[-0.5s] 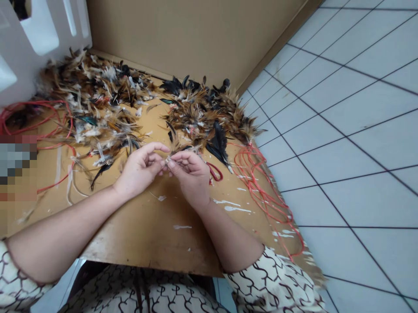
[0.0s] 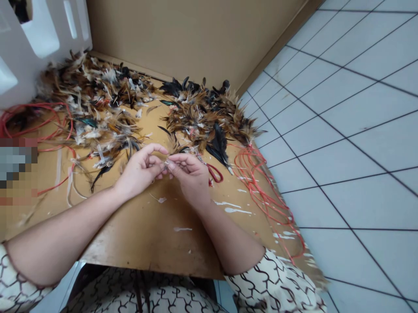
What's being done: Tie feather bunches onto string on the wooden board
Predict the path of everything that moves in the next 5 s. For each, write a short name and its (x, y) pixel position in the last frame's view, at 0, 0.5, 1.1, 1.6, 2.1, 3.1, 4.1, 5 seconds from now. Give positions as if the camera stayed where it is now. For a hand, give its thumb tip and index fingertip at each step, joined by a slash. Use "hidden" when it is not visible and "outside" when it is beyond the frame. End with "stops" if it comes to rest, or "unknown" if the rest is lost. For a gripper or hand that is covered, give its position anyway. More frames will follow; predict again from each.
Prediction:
brown feather bunch: (173, 144) (171, 147) (171, 153) (173, 146) (174, 150) (165, 168) (163, 171) (166, 160)
left hand: (170, 167)/(167, 154) (173, 168)/(168, 160) (172, 164)/(164, 163) (176, 169)/(167, 166) (174, 171)/(166, 163) (164, 173)/(168, 165) (171, 167)/(167, 163) (171, 163)/(164, 162)
right hand: (166, 161)/(168, 160) (165, 163)/(166, 162) (164, 163)/(170, 163) (167, 164)/(172, 163) (165, 166)/(173, 165) (170, 165)/(161, 168) (170, 165)/(163, 164) (170, 162)/(167, 165)

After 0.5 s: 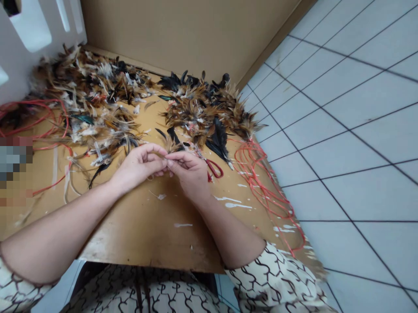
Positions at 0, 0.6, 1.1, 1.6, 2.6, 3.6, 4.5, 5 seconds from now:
brown feather bunch: (170, 143) (169, 150) (172, 143) (173, 146) (164, 166) (163, 169) (165, 157) (166, 155)
left hand: (173, 165)/(167, 157) (172, 161)/(163, 161) (176, 166)/(166, 164) (173, 168)/(165, 160) (163, 171)/(167, 162) (171, 164)/(166, 160) (170, 160)/(163, 159) (165, 156)/(159, 154)
right hand: (164, 161)/(165, 159) (163, 160)/(169, 160) (166, 161)/(171, 160) (165, 163)/(172, 162) (169, 163)/(161, 166) (169, 162)/(162, 162) (170, 159)/(167, 162) (174, 160)/(171, 164)

